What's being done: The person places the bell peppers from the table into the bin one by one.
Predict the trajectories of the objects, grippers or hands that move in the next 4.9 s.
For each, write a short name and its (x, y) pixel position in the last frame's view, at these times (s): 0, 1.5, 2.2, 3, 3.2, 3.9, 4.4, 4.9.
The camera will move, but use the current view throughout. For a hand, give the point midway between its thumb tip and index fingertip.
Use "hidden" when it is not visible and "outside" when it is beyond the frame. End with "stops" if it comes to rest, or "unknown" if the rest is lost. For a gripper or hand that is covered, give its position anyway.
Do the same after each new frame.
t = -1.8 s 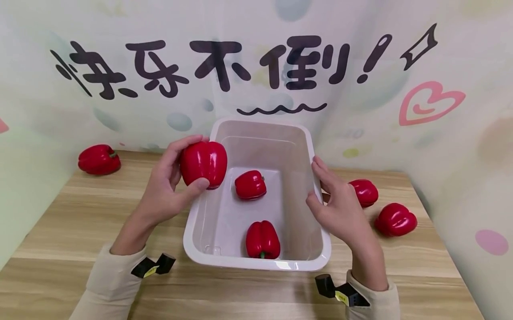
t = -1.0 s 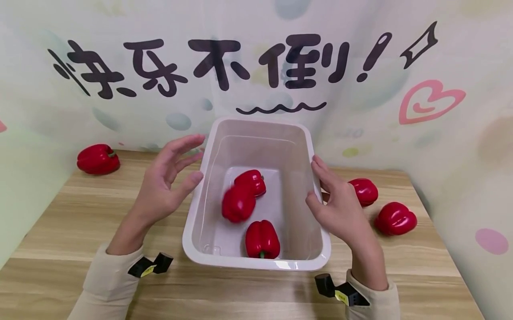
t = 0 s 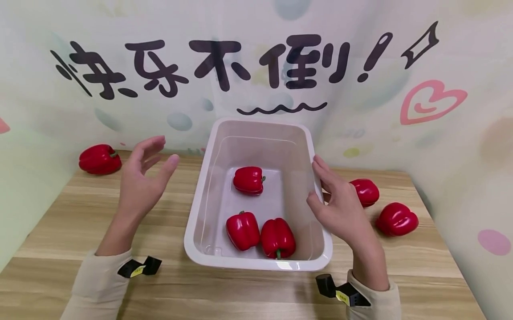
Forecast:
red bell pepper: (100, 159) (100, 159) (99, 160) (101, 158) (101, 158) (102, 158) (101, 158) (110, 157)
left hand: (170, 147) (110, 161) (105, 156) (105, 148) (106, 148) (106, 148) (105, 147) (111, 147)

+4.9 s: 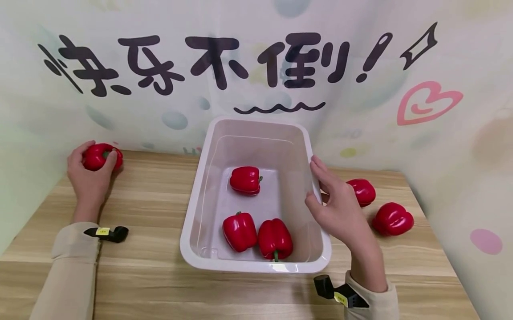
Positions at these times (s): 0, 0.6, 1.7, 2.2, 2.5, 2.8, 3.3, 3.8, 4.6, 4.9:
red bell pepper: (103, 157) (118, 156) (152, 152) (164, 157) (171, 160) (175, 162) (180, 164) (183, 163) (189, 163) (192, 163)
left hand: (103, 146) (121, 144) (157, 142) (168, 148) (174, 151) (179, 154) (184, 156) (187, 156) (192, 156) (195, 156)

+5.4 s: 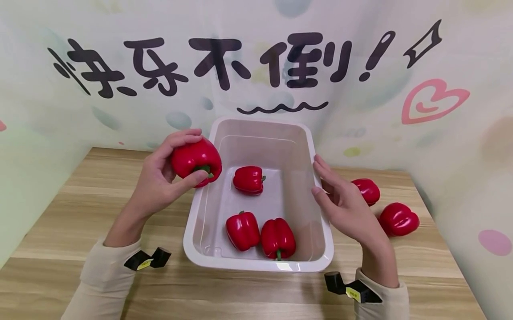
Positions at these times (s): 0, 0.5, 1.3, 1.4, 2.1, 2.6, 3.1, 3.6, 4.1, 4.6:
red bell pepper: (196, 162) (200, 161) (239, 204) stops
left hand: (201, 157) (204, 155) (202, 155) (200, 154) (198, 158) (205, 165) (210, 164) stops

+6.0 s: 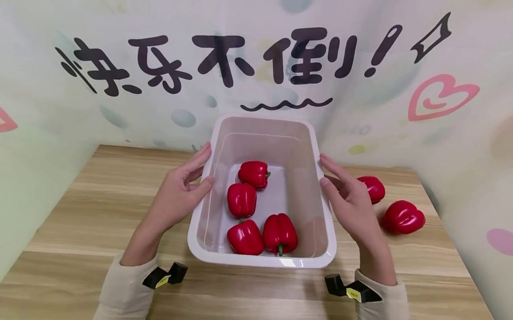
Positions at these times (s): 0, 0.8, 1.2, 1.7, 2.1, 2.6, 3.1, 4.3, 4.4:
right hand: (319, 169) (354, 206) (369, 221) (400, 228) (408, 226) (408, 215) (407, 208) (404, 201) (406, 201)

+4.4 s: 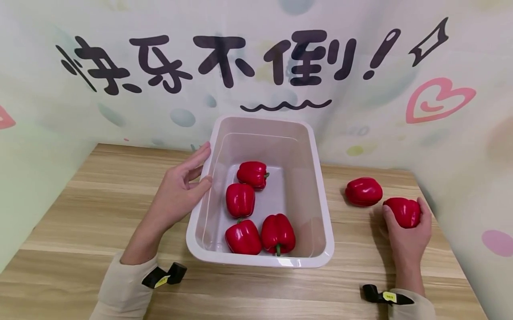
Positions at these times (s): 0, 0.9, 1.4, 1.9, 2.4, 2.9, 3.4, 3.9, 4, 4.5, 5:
red bell pepper: (402, 212) (389, 199) (366, 193) (350, 188) (347, 186) (339, 182) (337, 180) (333, 179) (332, 179) (325, 180) (325, 180)
right hand: (403, 203) (385, 187) (362, 181) (347, 180) (343, 180) (334, 176) (333, 176) (330, 178) (330, 179) (323, 180) (324, 179)

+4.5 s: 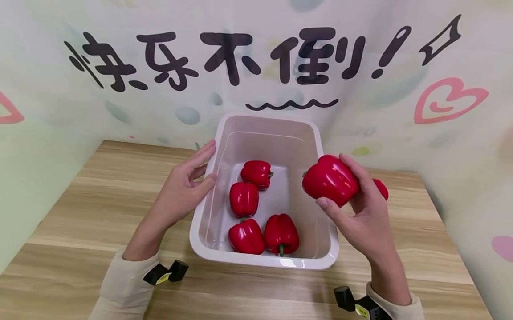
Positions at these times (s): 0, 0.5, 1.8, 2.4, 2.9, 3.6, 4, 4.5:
red bell pepper: (330, 180) (330, 180) (284, 199) stops
right hand: (329, 181) (330, 179) (336, 178) (359, 188) (373, 197) (374, 196) (374, 193) (373, 188)

